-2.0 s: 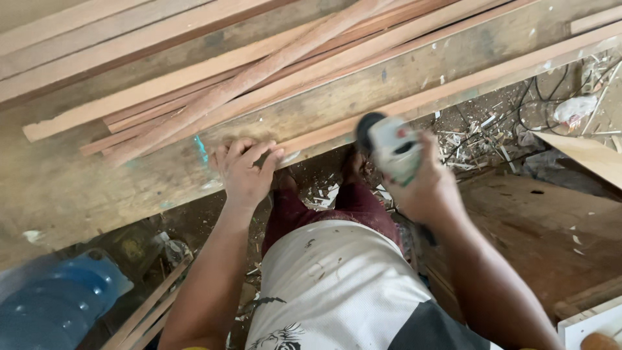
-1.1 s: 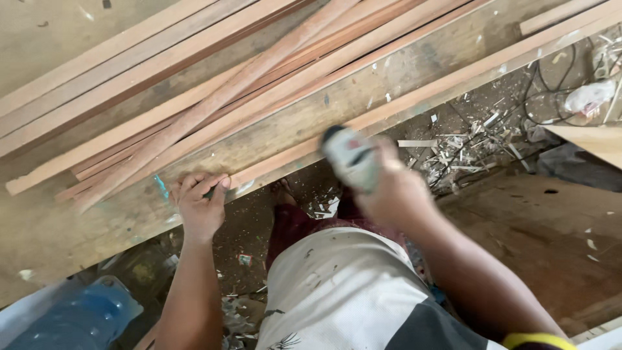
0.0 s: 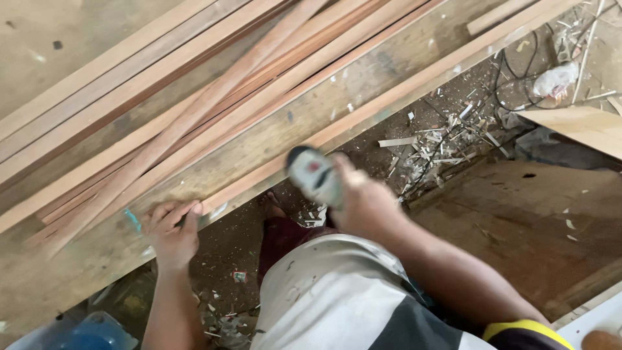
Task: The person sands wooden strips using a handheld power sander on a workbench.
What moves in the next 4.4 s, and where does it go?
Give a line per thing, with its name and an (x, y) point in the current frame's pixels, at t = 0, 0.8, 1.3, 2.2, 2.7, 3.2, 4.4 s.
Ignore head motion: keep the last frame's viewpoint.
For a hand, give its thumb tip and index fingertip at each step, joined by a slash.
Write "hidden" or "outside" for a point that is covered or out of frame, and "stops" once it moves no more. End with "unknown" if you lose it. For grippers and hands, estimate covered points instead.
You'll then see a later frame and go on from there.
handheld power sander: (323, 183) (380, 179) (298, 197) (299, 188) (468, 106) (446, 129) (386, 132)
long reddish wooden strip: (374, 107) (368, 108) (301, 148) (302, 148) (307, 144) (299, 152) (244, 182)
left hand: (200, 203)/(191, 200) (202, 219)/(189, 206) (197, 190)/(174, 185) (196, 190)/(171, 185) (192, 187)/(172, 188) (263, 171)/(264, 166) (264, 154)/(252, 163)
right hand: (337, 211)/(334, 156) (366, 204)/(391, 154) (314, 223)/(306, 169) (312, 215)/(317, 162) (458, 131)/(479, 83) (450, 153)/(463, 106) (395, 157)/(404, 106)

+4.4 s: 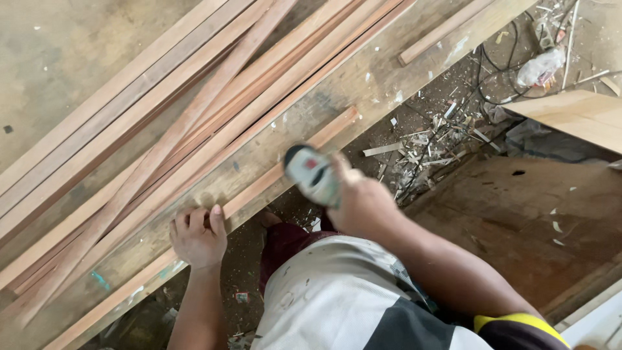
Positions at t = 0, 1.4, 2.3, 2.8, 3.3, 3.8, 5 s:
handheld power sander: (321, 182) (338, 161) (343, 160) (339, 170) (431, 167) (459, 193) (455, 176)
long reddish wooden strip: (199, 236) (204, 225) (209, 222) (208, 222) (227, 221) (256, 240) (260, 253)
left hand: (217, 206)/(207, 215) (215, 206)/(206, 213) (215, 206)/(206, 210) (214, 206)/(206, 209) (295, 179)/(270, 161) (311, 211)/(299, 212) (318, 220)/(301, 230)
right hand: (332, 205)/(336, 154) (350, 193)/(347, 138) (361, 184)/(359, 137) (363, 194)/(353, 145) (419, 183)/(448, 144) (448, 214)/(445, 153) (456, 201)/(441, 138)

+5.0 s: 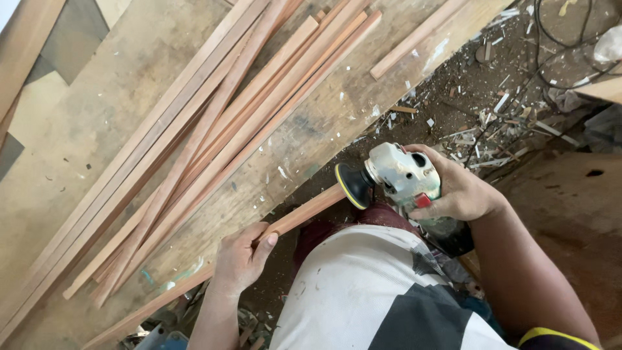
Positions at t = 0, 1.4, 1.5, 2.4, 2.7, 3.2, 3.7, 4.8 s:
handheld power sander: (416, 190) (418, 191) (417, 191) (414, 190) (408, 189) (403, 187) (417, 181) (334, 253)
long reddish wooden strip: (224, 262) (219, 263) (217, 263) (217, 264) (215, 264) (215, 263) (214, 241) (151, 152)
left hand: (274, 235)/(271, 243) (266, 241)/(260, 257) (265, 241)/(264, 253) (261, 240)/(263, 251) (262, 239)/(265, 247) (259, 237)/(261, 248) (272, 201)/(261, 197) (86, 193)/(88, 186)
right hand: (416, 216)/(401, 150) (419, 221)/(404, 156) (418, 223)/(400, 157) (417, 222)/(397, 158) (410, 225)/(391, 160) (405, 223)/(387, 156) (395, 197)/(414, 150) (322, 247)/(347, 232)

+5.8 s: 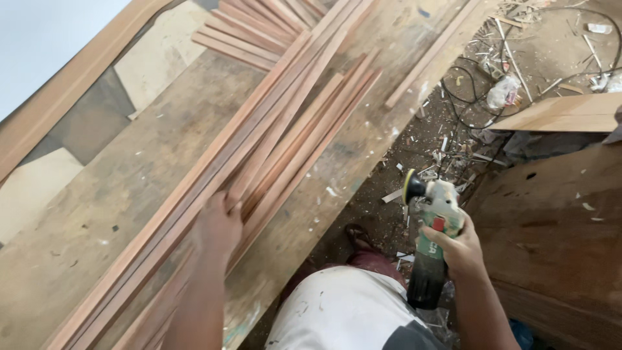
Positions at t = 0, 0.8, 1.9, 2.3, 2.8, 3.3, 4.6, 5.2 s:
handheld power sander: (434, 233) (487, 198) (400, 257) (351, 270) (286, 320) (310, 284) (294, 308) (329, 269)
long pale wooden strip: (241, 185) (324, 218) (351, 184) (337, 199) (325, 211) (332, 202) (328, 205) (325, 211)
left hand: (239, 206)/(227, 200) (324, 224)/(313, 214) (287, 269)/(276, 266) (252, 293)/(254, 291) (248, 299)/(252, 296) stops
right hand: (419, 230)/(445, 211) (475, 197)/(490, 174) (387, 268)/(402, 223) (347, 295)/(349, 241) (302, 340)/(279, 293) (318, 306)/(307, 261) (307, 327)/(291, 282) (326, 291)/(330, 249)

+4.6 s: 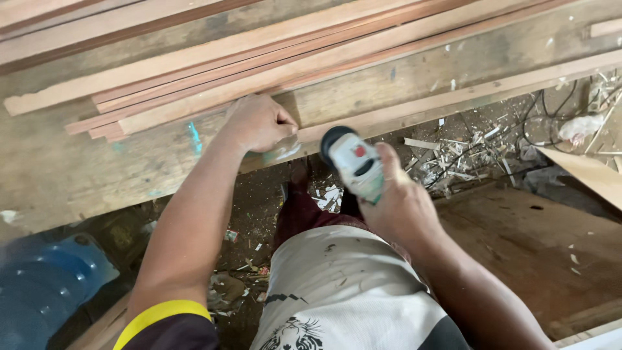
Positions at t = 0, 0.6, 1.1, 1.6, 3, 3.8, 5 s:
handheld power sander: (362, 173) (426, 162) (337, 178) (392, 165) (363, 169) (386, 162) (439, 142)
long pale wooden strip: (462, 95) (452, 99) (441, 102) (467, 93) (460, 97) (501, 87) (515, 83)
right hand: (363, 199)/(378, 146) (404, 180)/(445, 142) (336, 205)/(347, 151) (382, 190)/(407, 141) (361, 197)/(379, 146) (383, 192)/(405, 140) (440, 172)/(463, 122)

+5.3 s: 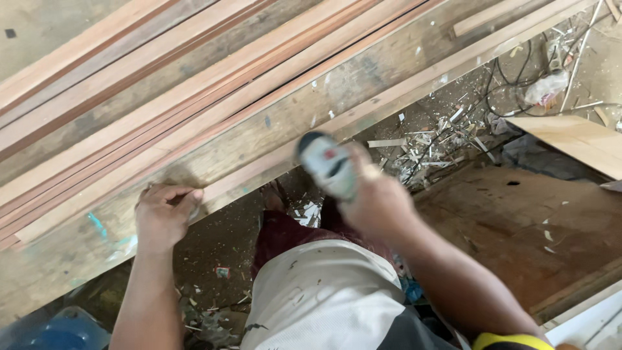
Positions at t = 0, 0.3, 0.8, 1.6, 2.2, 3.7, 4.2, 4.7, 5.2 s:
handheld power sander: (333, 172) (432, 132) (364, 164) (387, 151) (253, 212) (294, 210) (389, 149) (380, 155) (354, 170)
long pale wooden strip: (394, 94) (393, 97) (369, 108) (369, 106) (346, 120) (323, 136) (323, 141) (324, 139) (312, 146)
left hand: (203, 191)/(194, 189) (203, 193)/(194, 190) (198, 193)/(194, 192) (197, 192)/(193, 191) (191, 190)/(194, 190) (190, 197)/(179, 190) (210, 178)/(190, 182) (232, 193)/(198, 189) (214, 184)/(198, 190)
right hand: (344, 203)/(348, 148) (419, 155)/(449, 111) (354, 188)/(380, 142) (371, 174)/(397, 130) (275, 234)/(267, 179) (303, 239)/(305, 184) (383, 177)/(404, 128) (373, 180)/(402, 135) (359, 201)/(367, 148)

